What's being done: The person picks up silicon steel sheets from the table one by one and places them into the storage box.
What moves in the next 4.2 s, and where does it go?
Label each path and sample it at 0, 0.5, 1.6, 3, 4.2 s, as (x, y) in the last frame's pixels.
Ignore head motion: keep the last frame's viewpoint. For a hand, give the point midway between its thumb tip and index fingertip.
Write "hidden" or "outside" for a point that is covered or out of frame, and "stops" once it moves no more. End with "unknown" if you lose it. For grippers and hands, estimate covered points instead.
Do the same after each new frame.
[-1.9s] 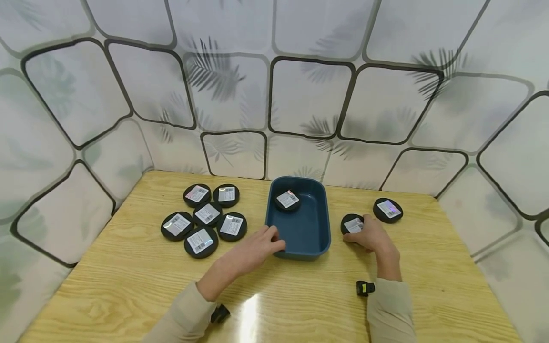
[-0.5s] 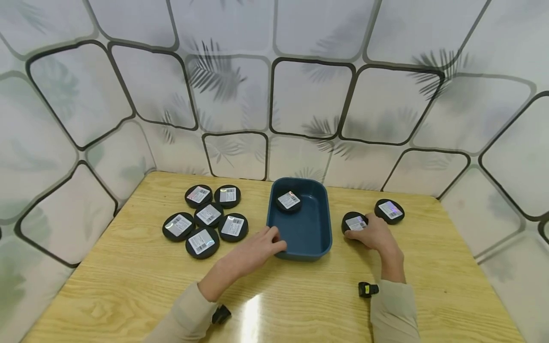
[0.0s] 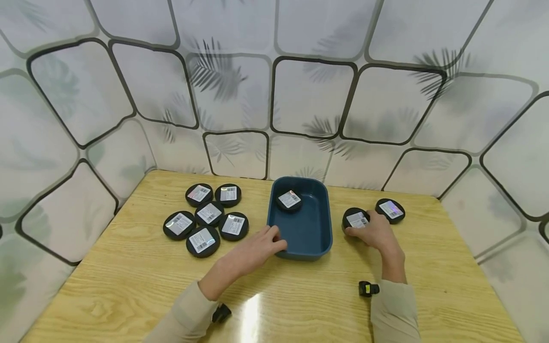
black round disc with white label: (356, 220) (355, 217) (354, 213) (339, 209) (320, 213)
right hand: (357, 221) (356, 218) (355, 213) (339, 208) (320, 212)

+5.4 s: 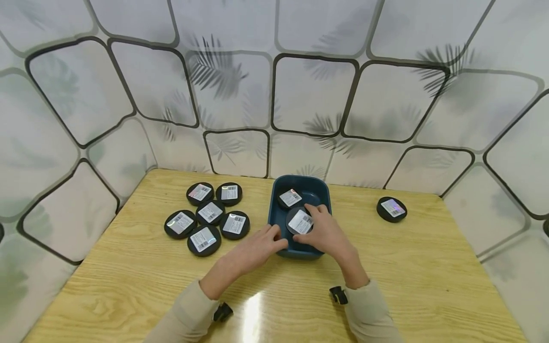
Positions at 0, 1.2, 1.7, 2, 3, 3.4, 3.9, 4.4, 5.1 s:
black round disc with white label: (300, 222) (293, 228) (293, 231) (292, 232) (292, 234) stops
right hand: (299, 220) (292, 228) (292, 232) (292, 234) (290, 232) stops

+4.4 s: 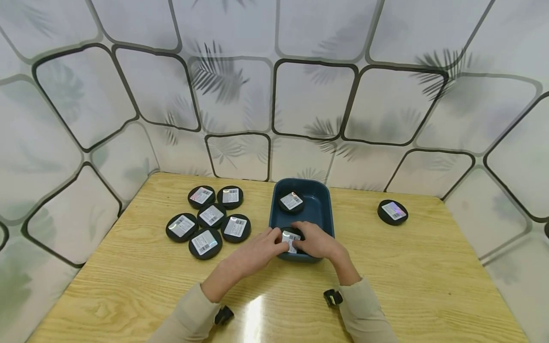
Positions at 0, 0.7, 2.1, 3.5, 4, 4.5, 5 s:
right hand: (291, 233) (291, 231) (306, 223) (336, 212) stops

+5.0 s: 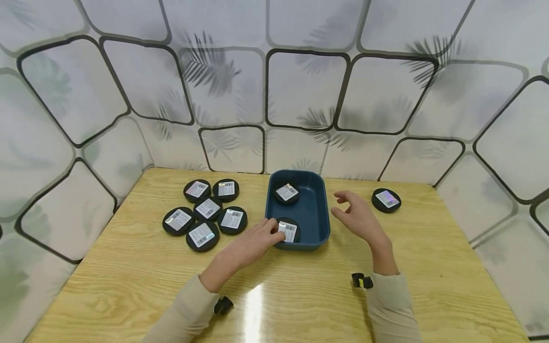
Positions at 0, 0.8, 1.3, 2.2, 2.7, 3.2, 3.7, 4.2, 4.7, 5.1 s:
right hand: (333, 201) (359, 196) (378, 192) (385, 200) (387, 202) (385, 200) (383, 202) (384, 205) stops

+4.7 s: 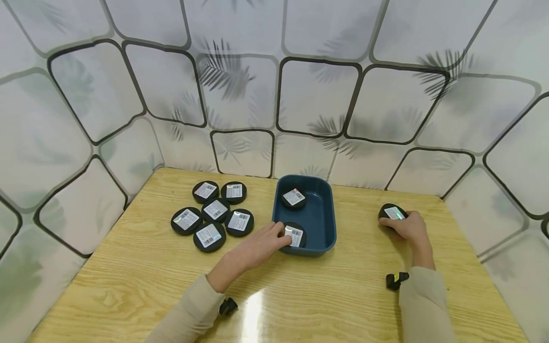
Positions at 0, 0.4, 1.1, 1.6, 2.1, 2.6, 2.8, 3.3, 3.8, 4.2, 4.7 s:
black round disc with white label: (393, 214) (391, 213) (384, 209) (373, 209) (357, 207) (342, 204) (335, 204) (321, 207) (318, 208) (315, 209) (314, 210)
right hand: (392, 217) (389, 215) (383, 209) (373, 208) (357, 207) (341, 206) (333, 205) (320, 207) (317, 208) (315, 209) (313, 210)

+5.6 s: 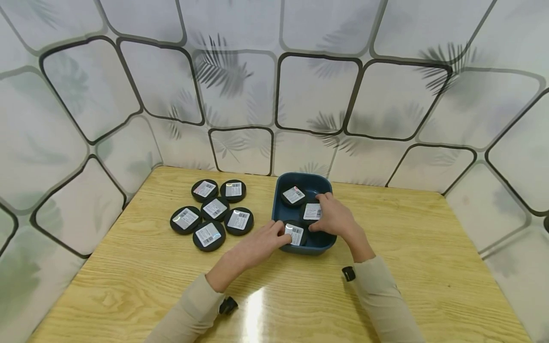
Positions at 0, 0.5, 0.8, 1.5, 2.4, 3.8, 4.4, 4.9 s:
right hand: (312, 212) (312, 215) (312, 215) (313, 219) (313, 220) (312, 217) (314, 202) (323, 206)

